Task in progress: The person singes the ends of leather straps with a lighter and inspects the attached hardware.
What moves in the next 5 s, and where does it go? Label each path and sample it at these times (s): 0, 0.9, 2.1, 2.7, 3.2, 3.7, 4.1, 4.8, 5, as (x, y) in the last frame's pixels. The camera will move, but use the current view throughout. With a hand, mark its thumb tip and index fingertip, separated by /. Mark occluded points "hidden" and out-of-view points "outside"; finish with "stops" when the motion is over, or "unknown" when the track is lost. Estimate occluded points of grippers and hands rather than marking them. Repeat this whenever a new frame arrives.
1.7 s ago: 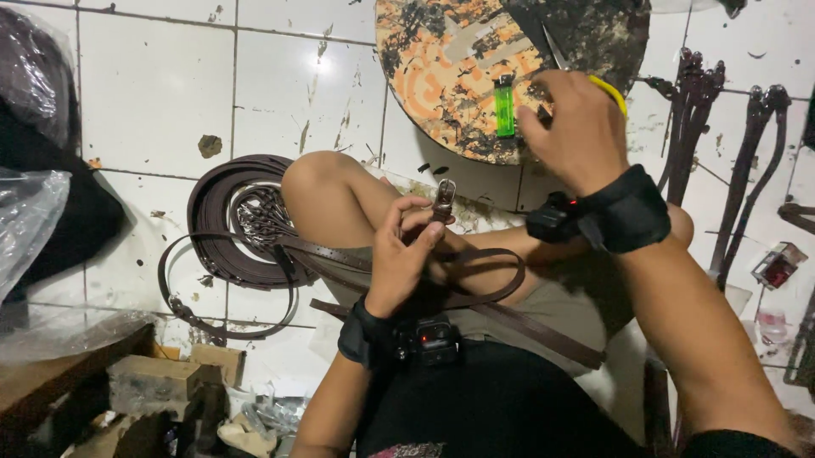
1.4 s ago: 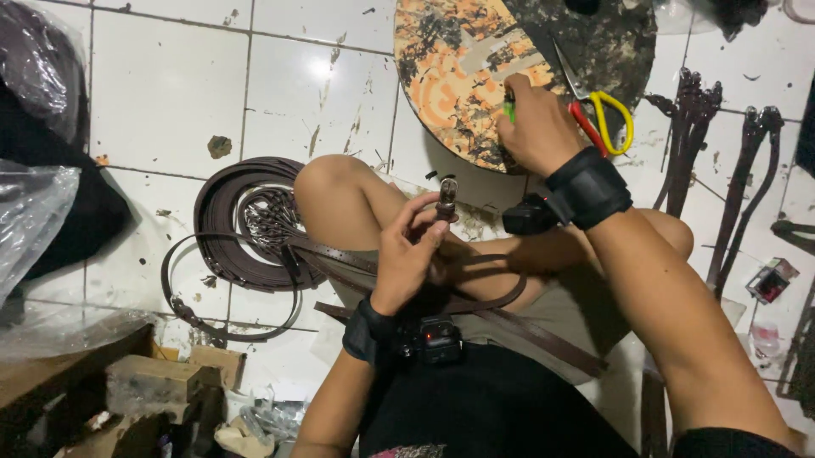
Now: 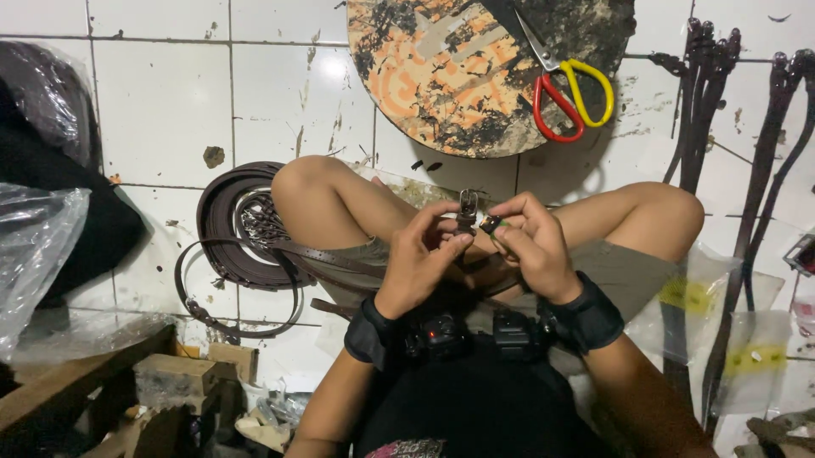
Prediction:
green lighter: (497, 229) (507, 226) (498, 213) (508, 91) stops
brown leather strap with buckle: (466, 219) (465, 218) (446, 210) (441, 202) (474, 206) (556, 217) (591, 212) hidden hidden
left hand: (467, 240)/(460, 206) (464, 239)/(462, 208) (453, 234)/(443, 196) (449, 227)/(437, 192) (471, 230)/(461, 185) (498, 238)/(508, 229) (343, 205)/(343, 206) unknown
right hand: (502, 229)/(498, 215) (492, 228)/(495, 207) (493, 224)/(494, 186) (474, 239)/(468, 214) (482, 248)/(477, 239) (623, 198)/(622, 178) outside outside outside

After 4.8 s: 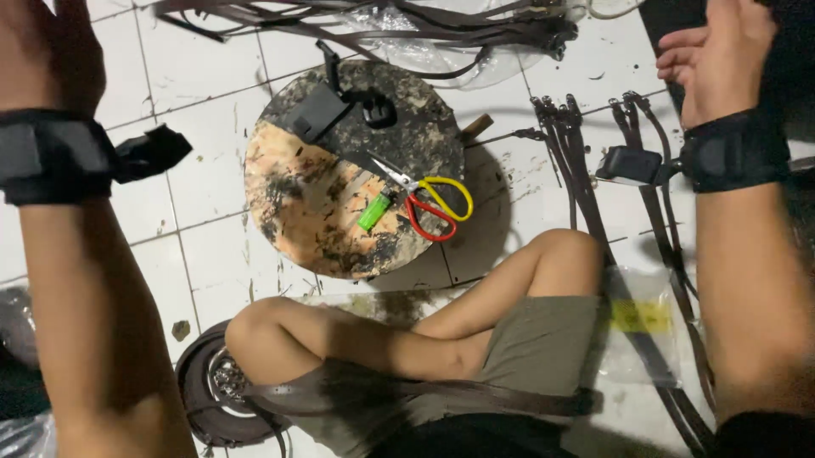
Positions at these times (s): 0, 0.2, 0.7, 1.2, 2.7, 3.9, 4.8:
brown leather strap with buckle: hidden hidden (487, 385) (465, 385) (574, 419) (407, 302) (404, 328)
right hand: (714, 5)/(697, 11) (636, 116)/(629, 116) (537, 358)/(529, 351) (532, 387)/(535, 383) (594, 428)/(590, 424) (421, 376)/(406, 353) (415, 335)/(407, 311)

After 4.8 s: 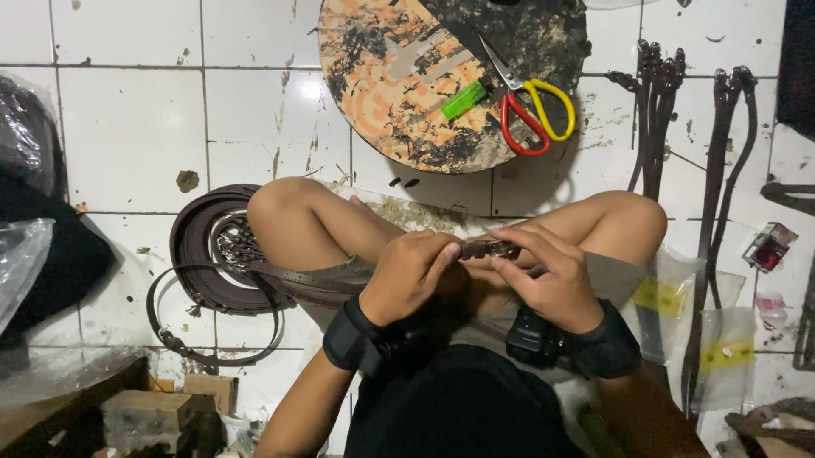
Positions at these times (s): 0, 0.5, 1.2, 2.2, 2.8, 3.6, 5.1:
green lighter: (466, 100) (466, 100) (443, 115) (466, 232) (509, 240) (496, 256) (491, 263)
brown leather strap with buckle: (481, 249) (476, 251) (399, 235) (420, 220) (445, 237) (460, 250) (456, 255)
left hand: (455, 248)/(455, 247) (461, 255)/(463, 241) (407, 245)/(401, 222) (417, 234)/(416, 210) (451, 249)/(442, 227) (449, 258)/(451, 240) (449, 261)/(452, 242)
right hand: (498, 257)/(499, 229) (488, 252)/(484, 242) (460, 149)/(457, 107) (462, 246)/(456, 238) (474, 243)/(472, 238) (468, 257)/(476, 253) (462, 269)/(467, 258)

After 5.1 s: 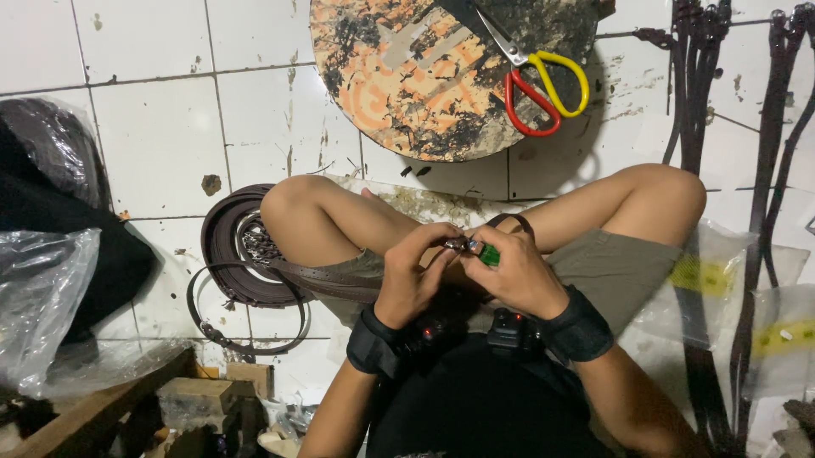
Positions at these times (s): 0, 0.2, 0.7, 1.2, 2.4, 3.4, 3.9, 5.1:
green lighter: (486, 253) (486, 252) (496, 245) (490, 250) (528, 241) (501, 239) (488, 244) (495, 248)
brown leather strap with buckle: (457, 244) (454, 242) (449, 243) (449, 238) (441, 232) (450, 239) (459, 238) (448, 241)
left hand: (451, 251)/(452, 231) (449, 249)/(450, 229) (448, 250)/(443, 231) (448, 247)/(438, 229) (430, 228)/(417, 212) (452, 253)/(448, 229) (458, 252)/(456, 229) (448, 247)/(444, 223)
right hand: (466, 258)/(472, 246) (462, 261)/(464, 241) (494, 254)/(486, 225) (479, 253)/(480, 226) (510, 243)/(513, 219) (473, 252)/(482, 228) (468, 255)/(477, 235) (474, 247)/(486, 244)

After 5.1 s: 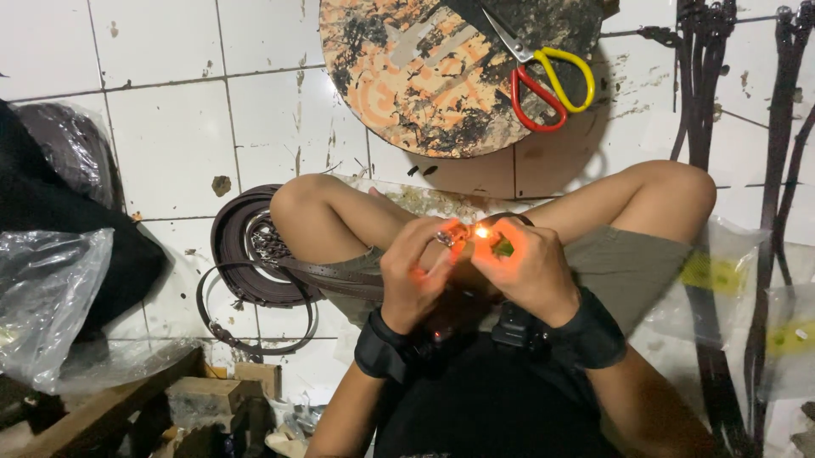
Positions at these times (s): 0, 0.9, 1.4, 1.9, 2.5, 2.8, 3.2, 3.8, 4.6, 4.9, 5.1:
green lighter: (499, 244) (494, 249) (500, 241) (497, 242) (497, 242) (500, 241) (501, 247) (514, 228) (494, 244) stops
left hand: (453, 243)/(448, 219) (459, 254)/(460, 226) (457, 251)/(457, 223) (451, 239)/(444, 216) (457, 239)/(457, 218) (457, 240)/(449, 224) (456, 244)/(449, 229) (455, 240)/(441, 230) (459, 249)/(450, 234) stops
right hand: (479, 244)/(490, 241) (473, 250)/(487, 242) (481, 248)/(490, 236) (474, 254)/(469, 220) (470, 244)/(471, 218) (474, 244)/(475, 217) (472, 247)/(471, 226) (485, 233)/(482, 218) (471, 246)/(488, 238) stops

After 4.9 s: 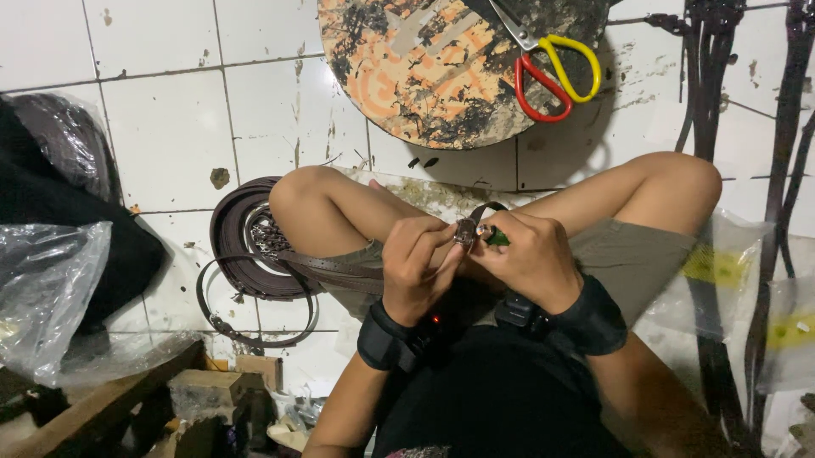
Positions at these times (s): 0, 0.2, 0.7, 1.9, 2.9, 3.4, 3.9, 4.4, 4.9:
green lighter: (497, 237) (495, 237) (495, 238) (492, 240) (495, 256) (496, 265) (495, 268) (504, 247) (504, 242)
brown leather strap with buckle: (467, 229) (467, 231) (466, 231) (445, 223) (450, 247) (454, 258) (454, 262) (450, 248) (454, 235)
left hand: (460, 243)/(450, 228) (460, 243)/(450, 230) (460, 243)/(450, 230) (436, 230)/(432, 211) (447, 256)/(449, 233) (452, 258)/(452, 246) (460, 263)/(459, 242) (455, 256)/(448, 237) (449, 239)/(446, 222)
right hand: (471, 238)/(489, 230) (470, 241)/(489, 230) (471, 239)/(487, 228) (470, 243)/(470, 208) (475, 261)/(465, 234) (472, 262)/(467, 237) (471, 262)/(464, 236) (471, 258)/(471, 217) (481, 235)/(487, 230)

